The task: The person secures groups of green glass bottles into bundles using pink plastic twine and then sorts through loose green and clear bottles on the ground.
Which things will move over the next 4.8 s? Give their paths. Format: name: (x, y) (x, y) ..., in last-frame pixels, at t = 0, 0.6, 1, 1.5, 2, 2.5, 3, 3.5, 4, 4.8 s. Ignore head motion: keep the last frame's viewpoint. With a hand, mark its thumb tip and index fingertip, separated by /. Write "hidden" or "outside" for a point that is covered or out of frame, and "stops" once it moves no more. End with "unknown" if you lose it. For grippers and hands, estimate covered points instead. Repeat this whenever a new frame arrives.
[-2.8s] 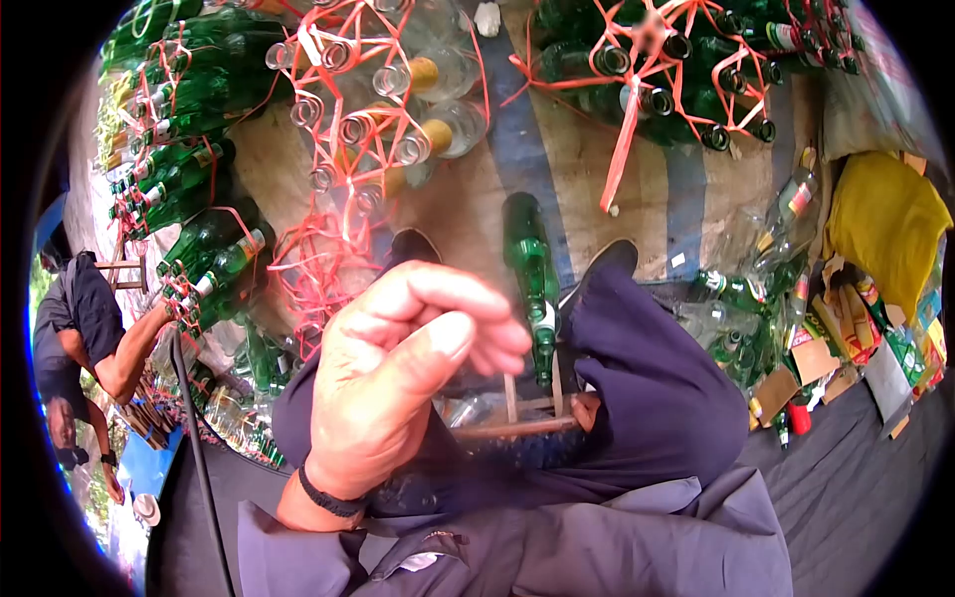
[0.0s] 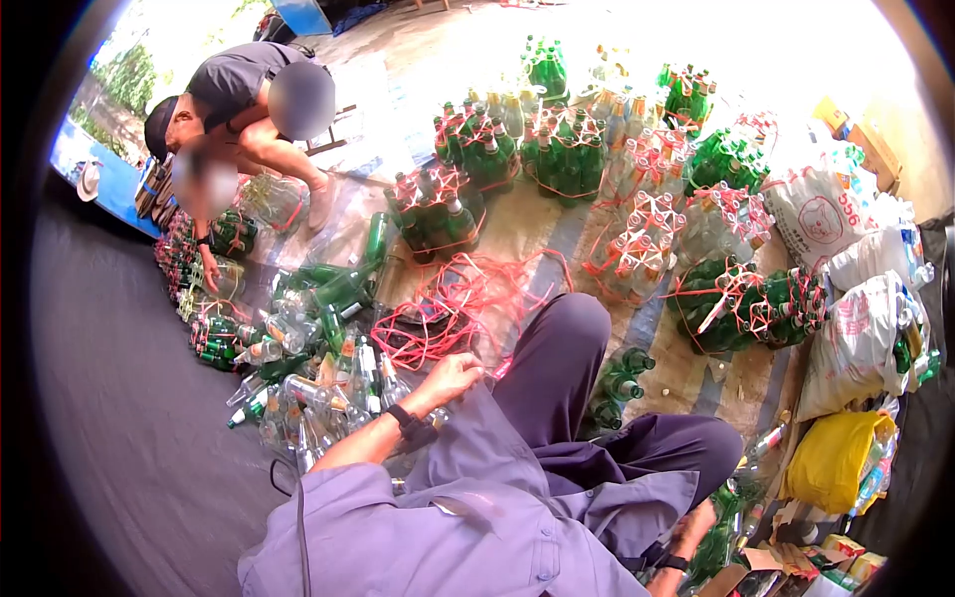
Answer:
loose pile of pink plastic twine: (445, 310) (445, 310) (445, 310) (445, 310) (445, 310) (445, 310) (445, 310) (470, 300) (461, 280) (461, 280)
left hand: (481, 369)/(480, 373) (507, 350)/(510, 351) (505, 341)/(506, 343) (606, 231)/(602, 223) (653, 244)/(674, 221) (651, 246)/(669, 216) (638, 223)/(649, 209) (512, 290)/(514, 264) (503, 384)/(496, 385) (656, 247)/(680, 224)
right hand: (706, 488)/(695, 494) (727, 389)/(735, 366) (677, 356)/(680, 347) (717, 341)/(728, 339) (647, 390)/(658, 379) (669, 368)/(672, 354) (664, 356)/(668, 342) (662, 372)/(662, 351) (663, 363)/(664, 340) (660, 356)/(663, 345)

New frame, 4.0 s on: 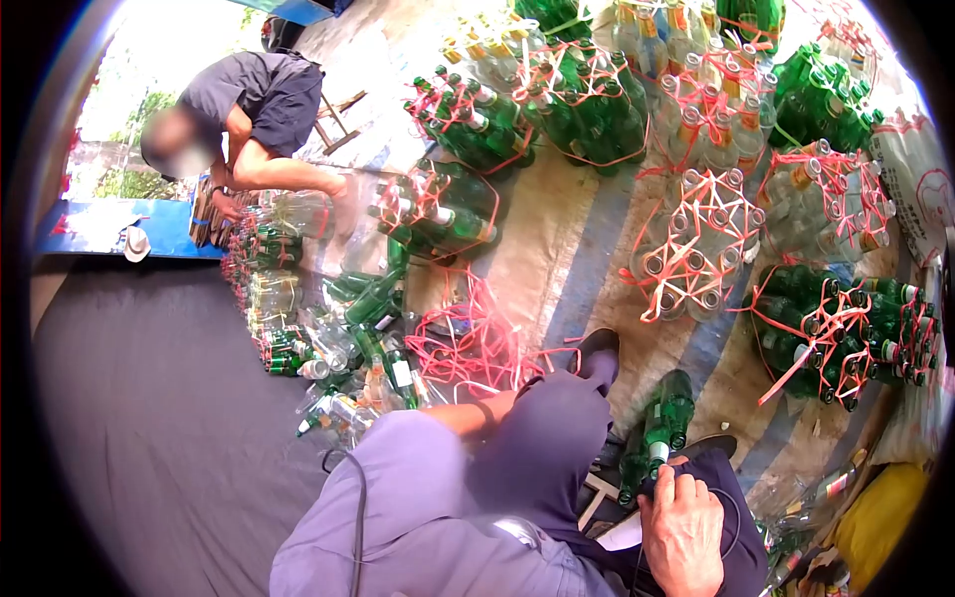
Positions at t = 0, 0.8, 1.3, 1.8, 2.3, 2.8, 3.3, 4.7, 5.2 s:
left hand: (530, 409)/(527, 406) (709, 280)/(751, 242) (705, 265)/(742, 226) (705, 262)/(743, 227) (705, 260)/(741, 227) (707, 261)/(743, 227) (705, 265)/(737, 228) (786, 493)/(787, 474) (816, 519)/(811, 496)
right hand: (651, 506)/(667, 471) (659, 485)/(668, 472) (659, 481)/(673, 475) (653, 478)/(666, 472) (657, 481)/(663, 474) (655, 485)/(660, 475) (655, 486)/(660, 475) (673, 424)/(686, 400) (694, 341)/(710, 299)

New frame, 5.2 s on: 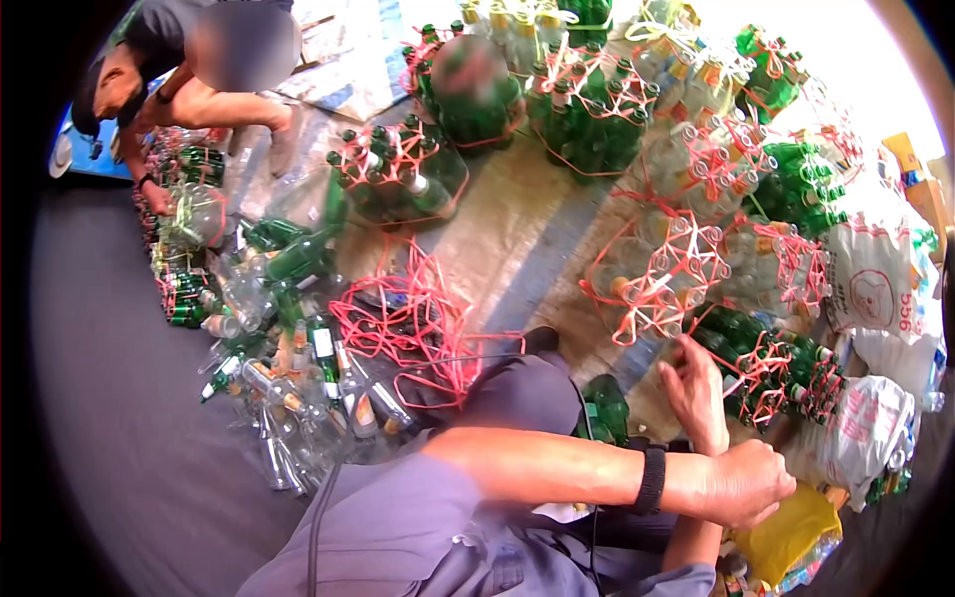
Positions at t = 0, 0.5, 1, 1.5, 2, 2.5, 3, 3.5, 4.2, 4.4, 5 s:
bundle of clear glass bottles tied with pink twine: (657, 273) (657, 273) (652, 276) (649, 276) (619, 265) (542, 227) stops
left hand: (763, 509)/(758, 494) (785, 482)/(779, 468) (771, 494)/(775, 474) (772, 493)/(776, 473) (767, 493)/(769, 476) (774, 463)/(777, 439) (768, 460)/(771, 439) (758, 487)/(762, 466) (761, 479)/(759, 456) (766, 474)/(763, 451) (777, 463)/(775, 446)
right hand: (662, 365)/(682, 333) (657, 294)/(688, 239) (651, 286)/(686, 234) (652, 287)/(676, 247) (609, 278)/(629, 235) (522, 236)/(539, 191) (525, 240)/(540, 185) (639, 328)/(653, 293) (649, 362)/(663, 332) (667, 364)/(682, 336) (643, 449)/(651, 415)

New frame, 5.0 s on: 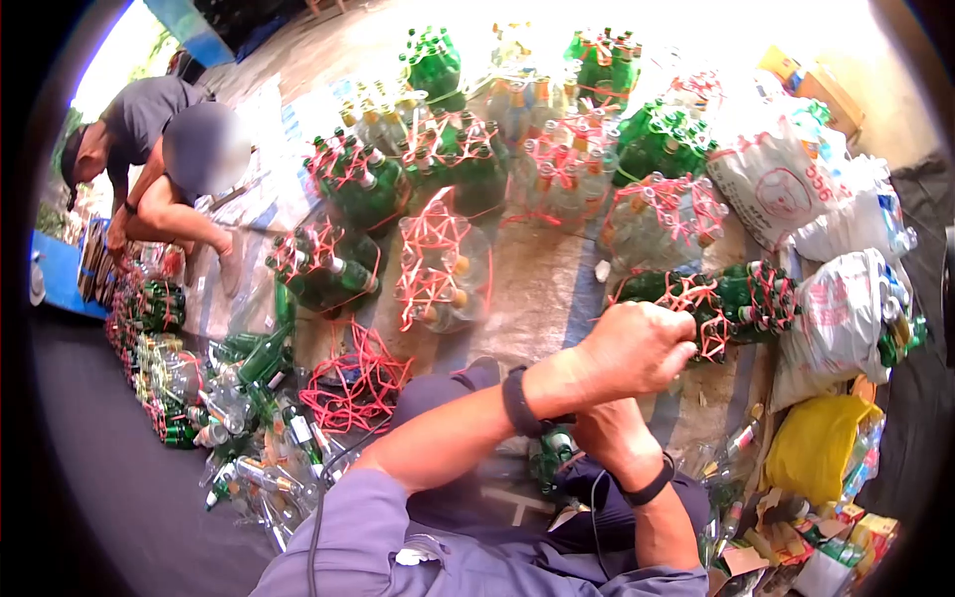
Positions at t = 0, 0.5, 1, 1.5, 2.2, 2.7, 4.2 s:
left hand: (689, 348)/(681, 336) (694, 341)/(685, 331) (683, 347)/(676, 333) (670, 291)/(664, 271) (435, 272)/(440, 229) (443, 281)/(448, 223) (419, 300)/(394, 263)
right hand: (569, 404)/(556, 368) (568, 423)/(578, 401) (577, 423)/(587, 412) (572, 437)/(587, 426) (575, 433)/(579, 415) (571, 429)/(571, 418) (572, 436)/(569, 415)

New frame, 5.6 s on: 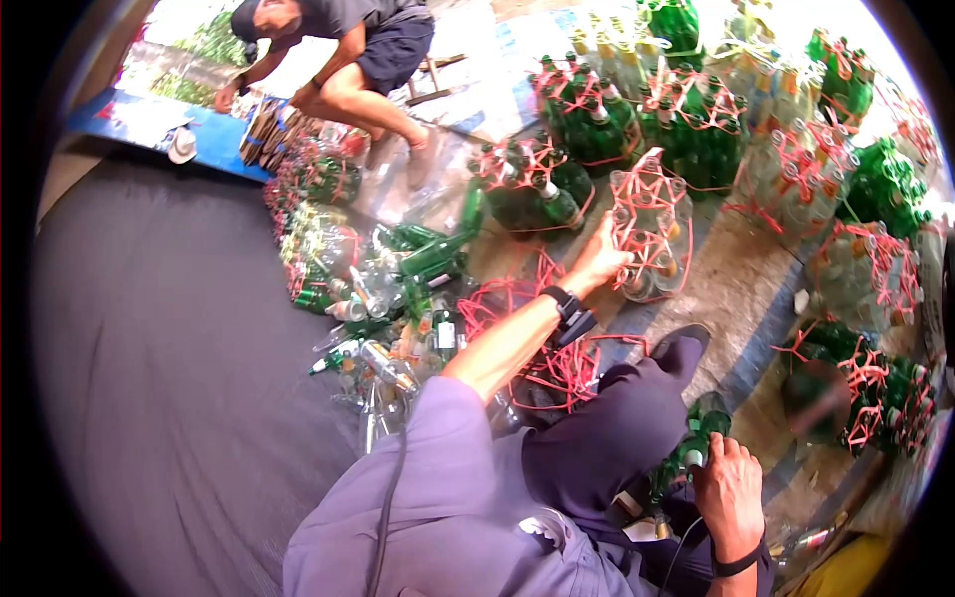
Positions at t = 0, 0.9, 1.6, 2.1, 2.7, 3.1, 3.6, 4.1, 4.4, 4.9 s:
left hand: (634, 253)/(623, 203) (591, 234)/(581, 213) (700, 389)/(726, 381) outside (830, 531)/(828, 522) (832, 530)/(832, 522) (842, 522)/(838, 515) (831, 534)/(827, 524) (832, 531)/(827, 522) (839, 527)/(837, 517)
right hand: (698, 469)/(716, 436) (693, 451)/(709, 429) (711, 447)/(725, 442) (849, 407)/(869, 400) (851, 375)/(881, 379) (852, 376)/(872, 389) (850, 372)/(857, 384) (861, 371)/(853, 380) (858, 372)/(852, 383) (857, 364)/(859, 390)

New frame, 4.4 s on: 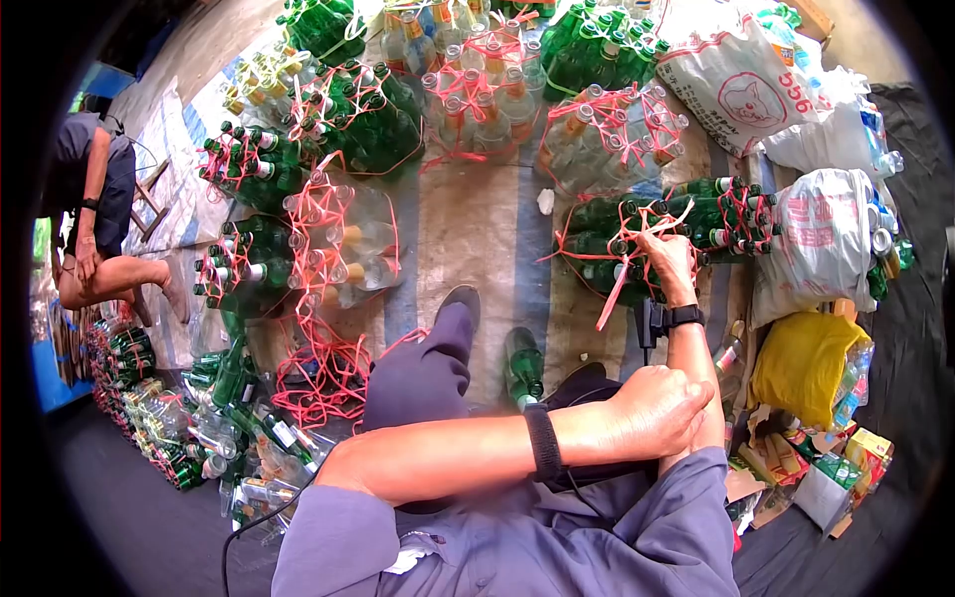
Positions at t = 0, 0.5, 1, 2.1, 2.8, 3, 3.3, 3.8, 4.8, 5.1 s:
bundle of green glass bottles tied with pink twine: (618, 248) (618, 243) (616, 245) (537, 248) (442, 206) (441, 204) (441, 201) (444, 212) stops
single green glass bottle: (521, 351) (521, 351) (521, 351) (521, 351) (521, 351) (521, 351) (521, 351) (521, 351) (541, 360) (579, 305)
left hand: (695, 411)/(683, 406) (698, 408)/(690, 399) (701, 409)/(693, 400) (698, 411)/(688, 393) (695, 380)/(686, 365) (697, 368)/(686, 352) (693, 377)/(683, 361) (693, 427)/(692, 409) (677, 328)/(671, 322) (661, 293)/(654, 294)
right hand: (640, 234)/(642, 244) (633, 229)/(655, 245) (635, 226)/(652, 246) (545, 228)/(576, 250) (429, 232)/(439, 214) (428, 228)/(437, 212) (429, 229)/(442, 211) (534, 272)/(543, 258) (557, 359)/(562, 350) (601, 318)/(605, 314)

